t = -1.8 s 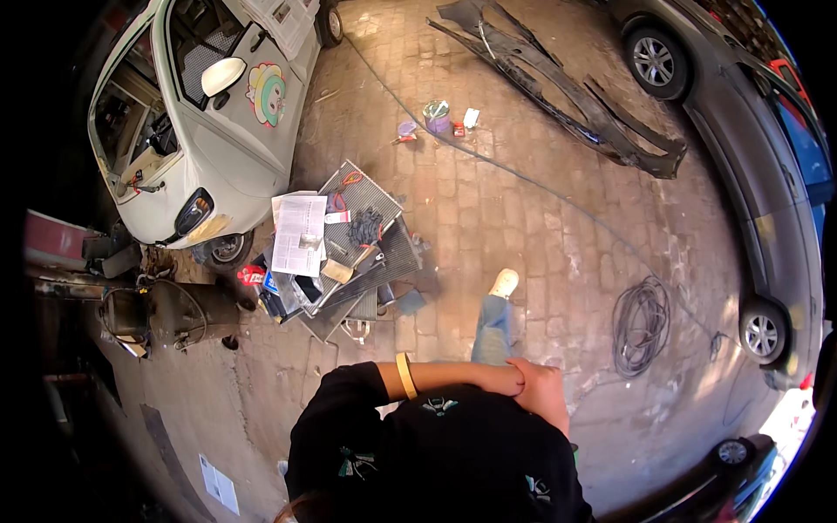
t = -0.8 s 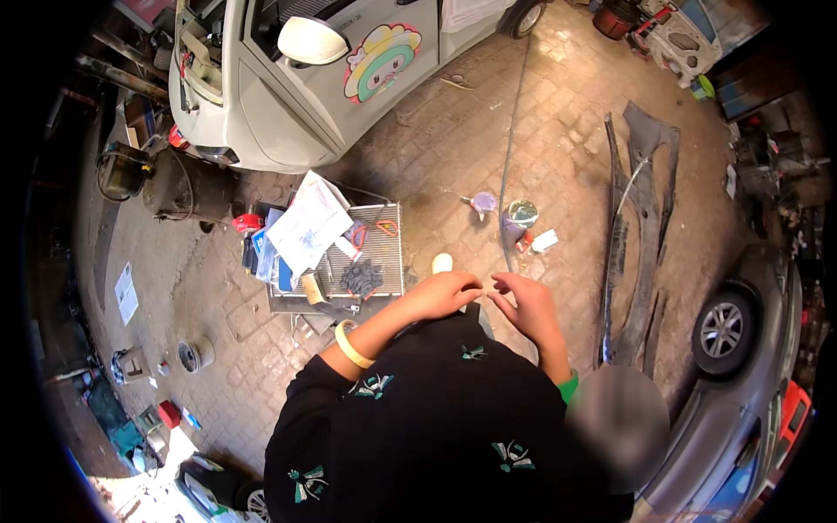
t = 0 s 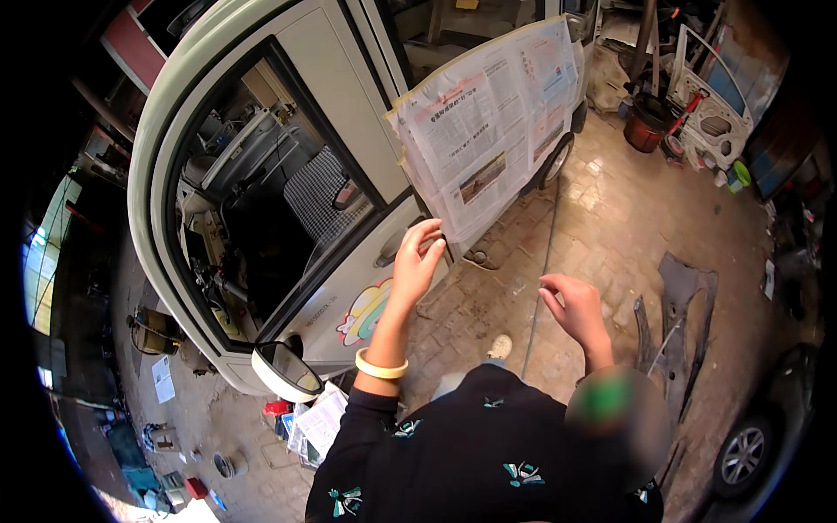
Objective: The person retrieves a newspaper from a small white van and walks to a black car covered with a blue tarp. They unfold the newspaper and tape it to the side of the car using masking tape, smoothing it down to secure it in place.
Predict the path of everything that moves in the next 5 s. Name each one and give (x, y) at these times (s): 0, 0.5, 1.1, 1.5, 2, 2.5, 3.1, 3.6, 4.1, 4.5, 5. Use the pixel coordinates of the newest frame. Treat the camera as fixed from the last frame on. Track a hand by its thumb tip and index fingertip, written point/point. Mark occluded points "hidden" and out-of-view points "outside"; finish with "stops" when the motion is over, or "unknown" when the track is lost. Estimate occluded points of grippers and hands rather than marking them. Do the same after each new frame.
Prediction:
newspaper sheet with taped edge: (490, 124) (488, 125) (489, 141) (487, 131) (488, 120) (496, 120) (511, 119) (525, 121) (542, 143) (547, 139) (541, 278)
yellow masking tape roll: (381, 366) (422, 251) (480, 220) (469, 225) (451, 213) (455, 211) (450, 212) (443, 216) (462, 230) (493, 225) (636, 366)
left hand: (442, 243)/(439, 223) (414, 145)/(399, 138) (382, 146)/(386, 147) (391, 130)/(384, 147) (378, 125)/(375, 138) (382, 116)/(380, 122) (381, 118)/(376, 124) (375, 117)/(374, 123) (379, 127)/(377, 128) (410, 122)/(407, 120) (554, 422)/(549, 422)
right hand: (544, 291)/(547, 283) (566, 89)/(564, 88) (562, 23)/(563, 19) (563, 18)/(563, 19) (570, 17)/(570, 19) (600, 23)/(600, 26) (635, 29)/(635, 30) (669, 36)/(668, 34) (726, 66)/(725, 67) (671, 58)/(671, 59) (544, 87)/(546, 86)

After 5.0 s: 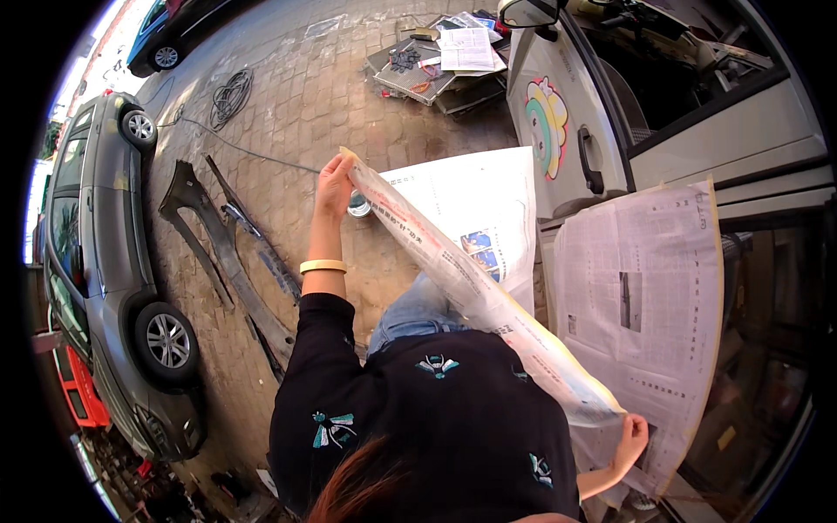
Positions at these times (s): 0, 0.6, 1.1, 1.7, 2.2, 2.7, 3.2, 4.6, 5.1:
newspaper sheet with taped edge: (471, 275) (361, 152) (299, 74) (262, 21) (226, 15) (217, 9) (210, 4) outside outside
yellow masking tape roll: (323, 267) (254, 266) (232, 195) (198, 105) (171, 73) (166, 50) (165, 38) outside outside
left hand: (347, 159)/(351, 156) (215, 195)/(215, 192) (187, 160)/(188, 159) (169, 90)/(170, 90) (165, 48)/(166, 48) (166, 26)/(167, 26) (169, 15)/(169, 15) outside outside
right hand: (629, 417)/(627, 420) (540, 91)/(545, 94) (411, 2)/(415, 0) outside outside outside outside outside outside

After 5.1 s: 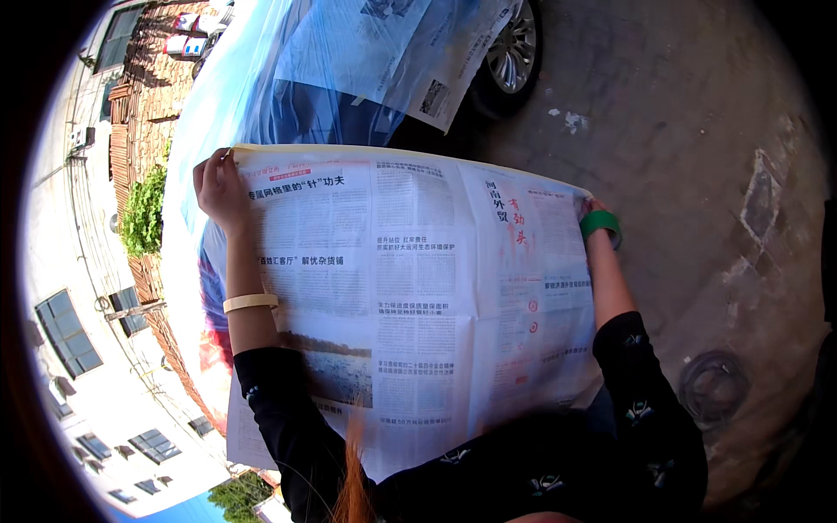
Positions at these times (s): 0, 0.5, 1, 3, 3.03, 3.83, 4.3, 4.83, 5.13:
newspaper sheet with taped edge: (425, 301) (399, 311) (402, 315) (412, 308) (409, 309) (428, 305) (445, 284) (434, 305) (433, 304)
yellow masking tape roll: (250, 302) (202, 309) (184, 316) (164, 310) (159, 312) (162, 325) (175, 310) (172, 311) (181, 297)
left hand: (226, 155)/(224, 150) (195, 136)/(196, 124) (184, 122)/(179, 112) (181, 90)/(172, 86) (181, 89)/(172, 86) (178, 96)/(174, 91) (204, 83)/(198, 84) (207, 81)/(201, 83) (237, 74)/(231, 73)
right hand: (589, 198)/(588, 196) (532, 222)/(531, 221) (530, 210)/(528, 209) (503, 223)/(503, 221) (503, 225)/(503, 222) (498, 220)/(497, 224) (492, 211)/(508, 192) (449, 215)/(463, 184) (414, 200)/(443, 155)

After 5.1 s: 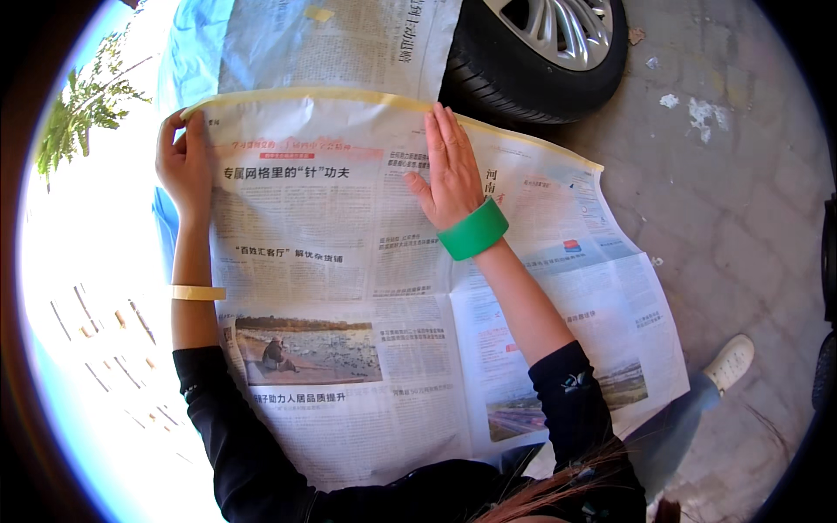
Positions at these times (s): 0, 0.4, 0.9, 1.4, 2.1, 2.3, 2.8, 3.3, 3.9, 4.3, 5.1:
newspaper sheet with taped edge: (425, 290) (312, 339) (295, 379) (333, 388) (335, 365) (336, 387) (387, 338) (375, 307) (333, 361) (319, 380) (284, 429)
yellow masking tape roll: (197, 293) (187, 268) (225, 206) (209, 216) (248, 345) (322, 256) (445, 263) (440, 344) (399, 401) (377, 392) (368, 393)
left hand: (196, 116)/(196, 112) (209, 120)/(188, 100) (277, 180)/(275, 120) (262, 203)/(261, 131) (265, 366)/(292, 351) (370, 298)/(404, 239) (471, 273)/(491, 234) (446, 352)/(462, 336) (415, 378)/(418, 369) (404, 371)/(409, 354) (379, 398)/(388, 387)
right hand: (404, 173)/(432, 114) (307, 257)/(316, 188) (301, 306)/(331, 258) (382, 352)/(431, 339) (348, 376)/(402, 348) (345, 379)/(397, 351) (346, 398)/(389, 364) (391, 425)/(403, 403) (403, 390)/(406, 380) (385, 412)/(388, 401) (387, 402)/(390, 394)

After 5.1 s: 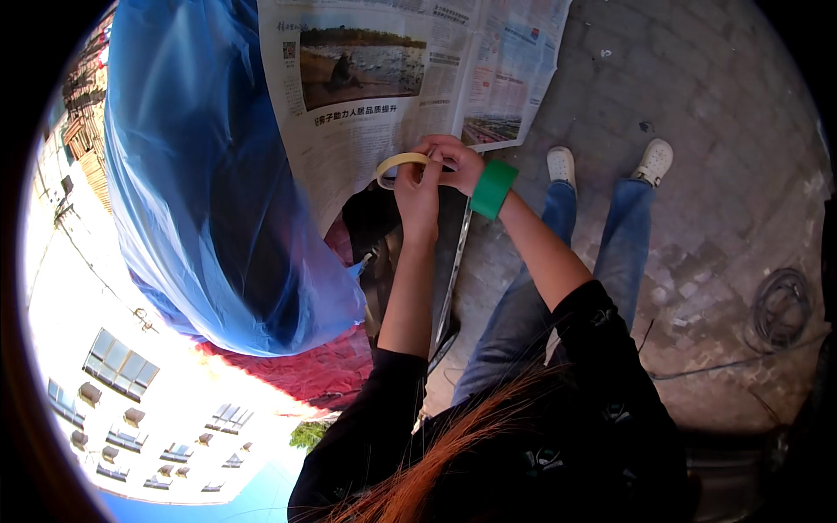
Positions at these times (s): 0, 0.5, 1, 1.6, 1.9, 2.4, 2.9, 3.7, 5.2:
newspaper sheet with taped edge: (412, 72) (412, 72) (412, 72) (412, 72) (412, 72) (412, 72) (412, 72) (412, 72) (444, 63)
yellow masking tape roll: (405, 170) (406, 178) (408, 181) (392, 208) (389, 212) (388, 210) (398, 222) (477, 225) (476, 74)
left hand: (428, 156)/(431, 148) (426, 180)/(429, 178) (433, 184)/(423, 183) (407, 207)/(403, 188) (393, 205)/(392, 192) (392, 202)/(389, 191) (430, 227)/(424, 232) (482, 239)/(486, 238) (481, 114)/(494, 93)
right hand: (429, 176)/(429, 164) (432, 170)/(423, 158) (427, 171)/(421, 166) (398, 165)/(400, 159) (395, 172)/(404, 163) (391, 172)/(406, 154) (387, 186)/(403, 156) (492, 208)/(488, 202) (557, 154)/(561, 150)

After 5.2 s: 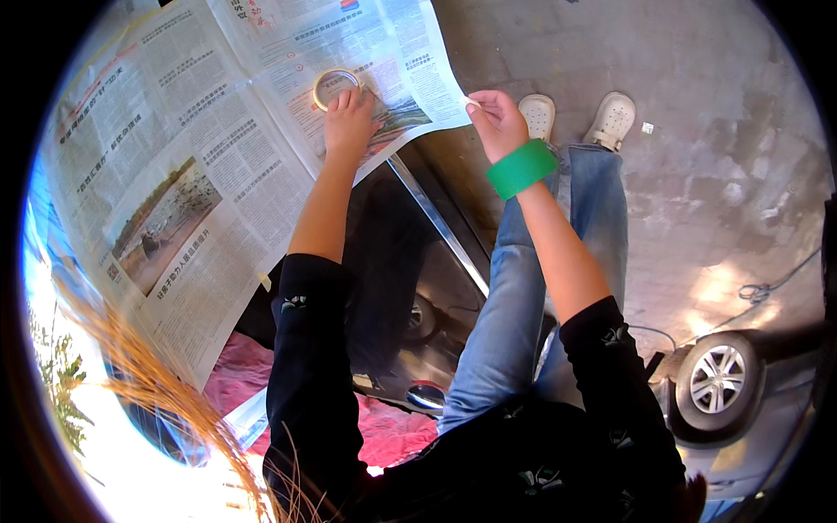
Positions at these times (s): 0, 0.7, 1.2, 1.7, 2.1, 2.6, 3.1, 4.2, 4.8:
newspaper sheet with taped edge: (242, 137) (238, 127) (231, 118) (223, 114) (226, 105) (223, 117) stops
yellow masking tape roll: (337, 90) (381, 89) (383, 91) (387, 78) (393, 75) (462, 101) (566, 240) (339, 341) hidden
short strip of masking tape: (472, 102) (412, 142) (395, 141) (382, 143) (381, 150) (381, 150) hidden hidden hidden
curled piece of masking tape: hidden hidden hidden hidden hidden hidden hidden (386, 414) (204, 324)
left hand: (378, 122)/(372, 92) (391, 121)/(388, 119) (392, 125)/(390, 120) (394, 113)/(389, 106) (401, 102)/(403, 96) (481, 112)/(480, 81) (570, 251)/(562, 205) (325, 340)/(301, 318) (215, 348)/(217, 339)
right hand: (469, 104)/(473, 95) (415, 135)/(416, 133) (397, 132)/(411, 140) (390, 135)/(415, 152) (409, 140)/(422, 152) (461, 143)/(468, 132) (585, 233)/(586, 223) (383, 412)/(383, 409) (201, 321)/(200, 311)

